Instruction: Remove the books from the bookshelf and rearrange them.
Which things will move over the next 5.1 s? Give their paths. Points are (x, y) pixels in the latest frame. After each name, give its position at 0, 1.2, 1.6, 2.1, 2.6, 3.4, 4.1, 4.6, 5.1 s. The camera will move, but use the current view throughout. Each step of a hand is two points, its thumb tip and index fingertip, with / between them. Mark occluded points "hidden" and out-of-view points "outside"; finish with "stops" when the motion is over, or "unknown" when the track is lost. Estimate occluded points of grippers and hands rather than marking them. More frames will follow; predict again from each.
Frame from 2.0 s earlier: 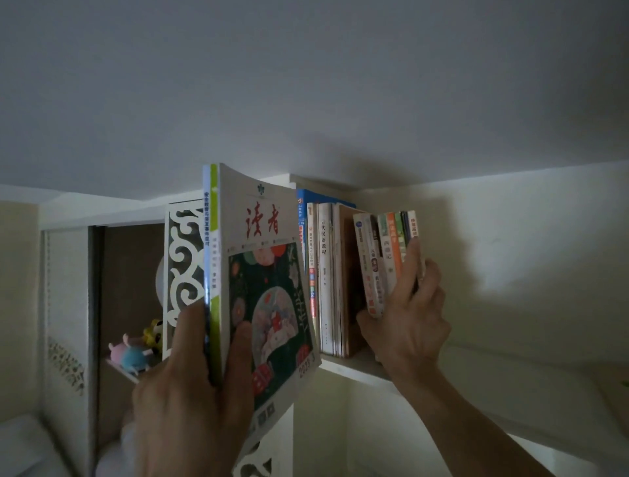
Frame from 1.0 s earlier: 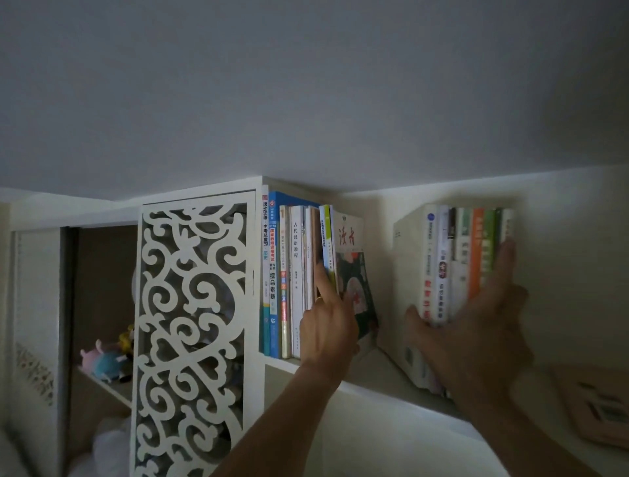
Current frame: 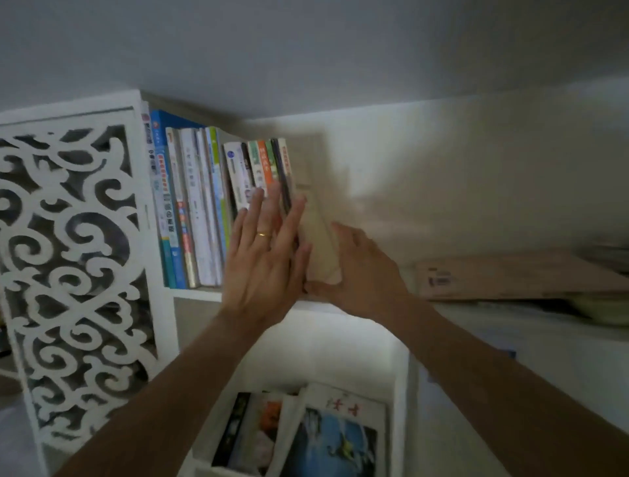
pink salad cookbook: (516, 275) (336, 198) (322, 202) (345, 201) stops
pale yellow book: hidden (589, 279) (589, 279) (589, 279) outside (346, 249) (310, 217) (299, 220) (299, 220)
green and white idiom book (成语填字): hidden hidden (501, 290) (523, 291) (491, 292) (507, 289) (457, 284) (521, 369) outside
left hand: (306, 243)/(295, 198) (330, 211)/(313, 206) (310, 235)/(299, 191) (558, 311)/(518, 263) (436, 284)/(435, 279) (373, 230)/(355, 226) (329, 233)/(313, 211) (453, 385)/(440, 342) outside
right hand: (302, 285)/(330, 219) (394, 268)/(389, 236) (322, 260)/(317, 240) (604, 279)/(569, 230) outside (404, 317)/(396, 255) (442, 324)/(431, 289) outside/(477, 411) outside

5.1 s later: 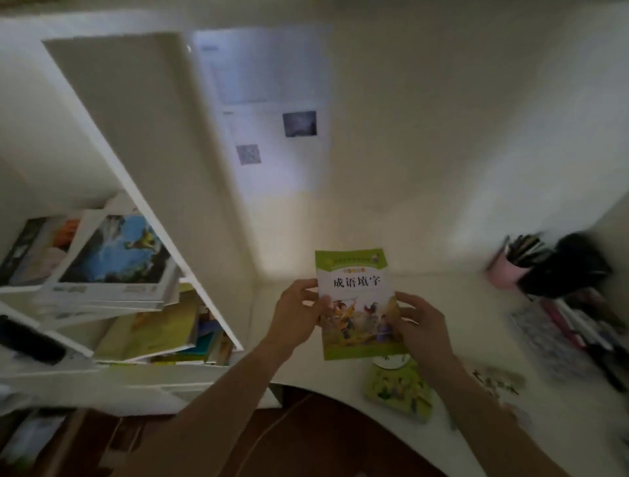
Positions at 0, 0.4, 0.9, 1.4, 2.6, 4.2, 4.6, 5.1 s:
green and white idiom book (成语填字): (359, 303) (406, 361) hidden hidden hidden hidden hidden hidden
left hand: (328, 299)/(320, 287) (385, 364)/(379, 356) (404, 239)/(410, 223) outside outside unknown
right hand: (390, 310)/(392, 298) (431, 377)/(429, 371) (430, 233)/(432, 209) outside outside unknown

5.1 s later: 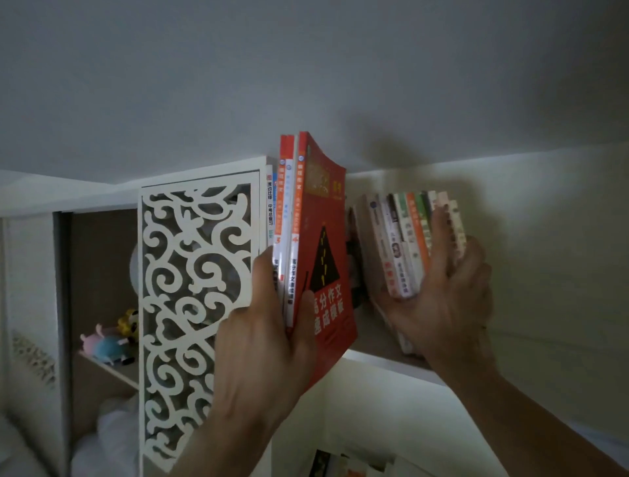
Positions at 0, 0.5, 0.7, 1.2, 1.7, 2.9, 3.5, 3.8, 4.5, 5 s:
bunch of books with white, orange and green spines: (411, 261) (495, 259) (459, 256) (378, 259) (386, 264) hidden hidden hidden (457, 284) (457, 284)
pink salad cookbook: (444, 221) (557, 208) (511, 206) (412, 222) (424, 267) hidden hidden hidden (425, 272) (425, 272)
pale yellow book: (459, 236) (570, 221) (521, 223) (424, 244) (434, 265) (535, 286) stops
bunch of red workbooks: (314, 256) (365, 253) (360, 251) (337, 229) (339, 242) stops
purple and yellow thin book pair: outside outside outside outside outside outside outside outside outside (586, 283)
left hand: (316, 293)/(289, 260) (365, 271)/(338, 244) (368, 263)/(329, 230) (345, 258)/(330, 221) (402, 284)/(368, 237) outside outside outside outside outside
right hand: (377, 287)/(445, 215) (448, 282)/(552, 207) (416, 280)/(509, 209) (351, 277)/(412, 224) (395, 346)/(433, 254) unknown

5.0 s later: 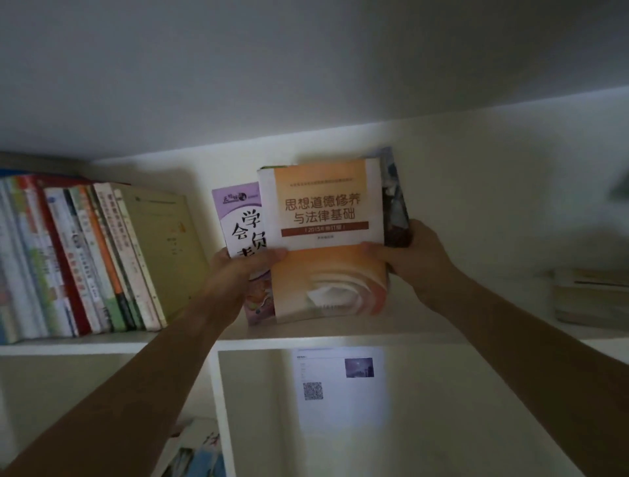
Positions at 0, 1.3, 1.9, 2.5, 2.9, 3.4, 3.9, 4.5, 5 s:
orange textbook and black textbook pair: (324, 239) (317, 245) (318, 248) (316, 245) (317, 246) (317, 245) (313, 246) (295, 231) (198, 229)
purple and yellow thin book pair: (244, 246) (249, 215) (253, 208) (249, 206) (252, 207) (252, 205) (249, 206) (275, 217) (207, 220)
thin picture booklet with blue-grey cover: (395, 197) (419, 235) (459, 299) (473, 301) (473, 301) (473, 301) (473, 301) hidden hidden
thin picture booklet (嫦娥奔月): hidden (380, 230) (379, 224) (432, 183) (463, 299) (463, 299) (463, 299) hidden hidden
thin picture booklet (司马光砸缸): hidden hidden hidden (382, 250) (385, 252) (437, 205) (443, 290) stops
left hand: (285, 261)/(283, 250) (294, 250)/(293, 233) (295, 247)/(299, 234) (292, 249)/(298, 236) (293, 248)/(297, 234) (294, 247)/(299, 232) (293, 248)/(296, 235) (297, 248)/(274, 231) (226, 247)/(203, 238)
right hand: (360, 252)/(367, 228) (400, 220)/(396, 219) (463, 289)/(497, 287) (472, 158)/(480, 157) (410, 231)/(421, 230) (481, 210)/(477, 207) (414, 240)/(437, 229) (319, 228)/(302, 226) (172, 267)/(205, 232)

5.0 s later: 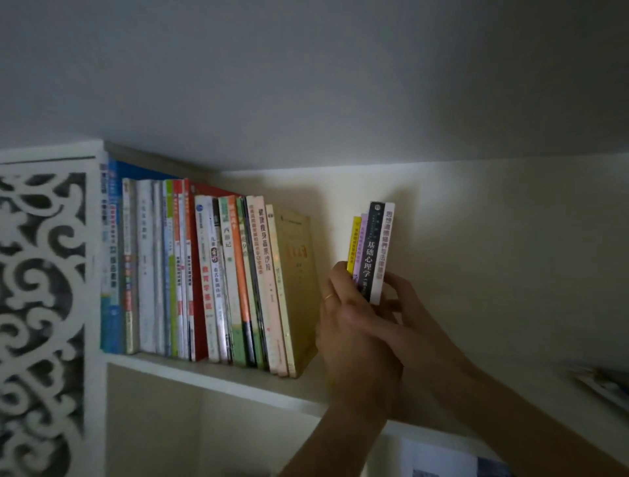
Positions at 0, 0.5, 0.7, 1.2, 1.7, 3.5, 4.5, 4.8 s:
pale yellow book: (295, 285) (295, 285) (295, 285) (295, 285) (295, 285) (186, 154) (315, 243) (307, 273)
orange textbook and black textbook pair: (376, 266) (338, 282) (342, 284) (362, 284) (346, 282) (301, 288) (278, 232) (278, 232)
purple and yellow thin book pair: (357, 251) (310, 263) (312, 265) (309, 265) (291, 260) (182, 306) (327, 289) (315, 288)
left hand: (381, 289)/(354, 273) (342, 315)/(311, 254) (332, 303)/(309, 260) (335, 304)/(313, 277) (312, 307)/(269, 269) (195, 345)/(151, 258) (323, 301)/(305, 251) (309, 301)/(290, 252)
right hand: (342, 310)/(363, 267) (320, 297)/(328, 277) (326, 298)/(331, 288) (337, 306)/(355, 290) (321, 313)/(343, 286) (303, 350)/(311, 315) (316, 384)/(327, 328) (307, 383)/(324, 321)

